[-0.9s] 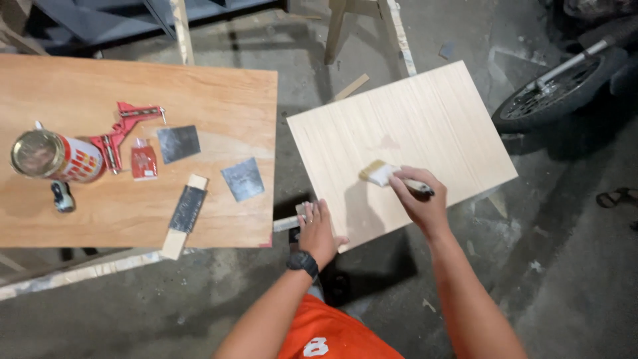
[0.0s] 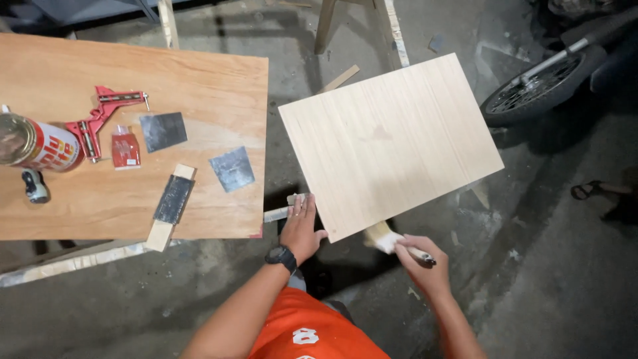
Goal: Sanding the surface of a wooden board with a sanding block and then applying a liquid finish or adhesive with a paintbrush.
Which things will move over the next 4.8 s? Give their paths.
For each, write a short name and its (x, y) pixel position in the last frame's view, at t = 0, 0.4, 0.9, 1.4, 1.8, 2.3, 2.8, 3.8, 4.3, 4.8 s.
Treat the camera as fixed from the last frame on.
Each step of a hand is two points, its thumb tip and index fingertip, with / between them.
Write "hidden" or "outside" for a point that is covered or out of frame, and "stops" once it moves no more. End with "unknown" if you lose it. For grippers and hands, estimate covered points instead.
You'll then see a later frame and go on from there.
paintbrush with pale bristles and white handle: (397, 245) (356, 160) (316, 129) (378, 254) (305, 115) (338, 205) (414, 282) (425, 202) (417, 74) (465, 179)
left hand: (326, 233)/(311, 196) (328, 235)/(312, 197) (310, 226)/(292, 185) (307, 228)/(296, 187) (312, 231)/(303, 190) (309, 233)/(302, 190) (329, 209)/(337, 193) (367, 214)/(363, 167) (415, 192)/(375, 149) (419, 192)/(376, 141)
right hand: (398, 248)/(399, 244) (355, 160)/(363, 155) (314, 128)/(319, 123) (376, 255)/(377, 250) (301, 118)/(307, 109) (338, 210)/(340, 208) (411, 287)/(413, 281) (418, 202)/(425, 198) (413, 75)/(417, 69) (464, 185)/(463, 180)

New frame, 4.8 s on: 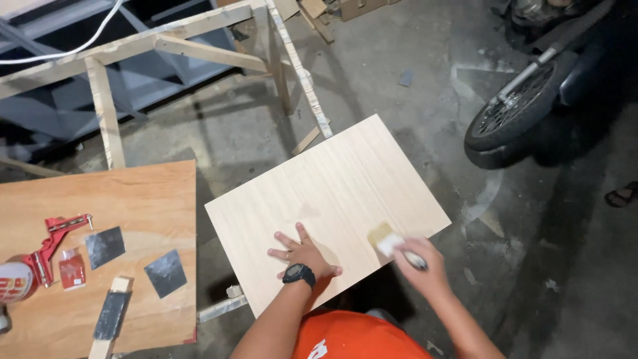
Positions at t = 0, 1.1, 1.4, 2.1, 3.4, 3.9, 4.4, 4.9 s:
paintbrush with pale bristles and white handle: (397, 248) (415, 235) (467, 269) (376, 119) (483, 292) (324, 277) (146, 329) (88, 321)
left hand: (343, 274)/(296, 224) (341, 271)/(294, 224) (355, 256)/(308, 218) (367, 242)/(316, 208) (354, 249)/(318, 217) (309, 277)/(325, 284) (140, 325)/(156, 321) (84, 327)/(89, 321)
right hand: (397, 255)/(395, 250) (414, 239)/(414, 233) (467, 271)/(467, 265) (374, 119)/(375, 117) (481, 293)/(485, 289) (326, 282)/(325, 276) (239, 317)/(239, 318) (242, 299)/(259, 319)

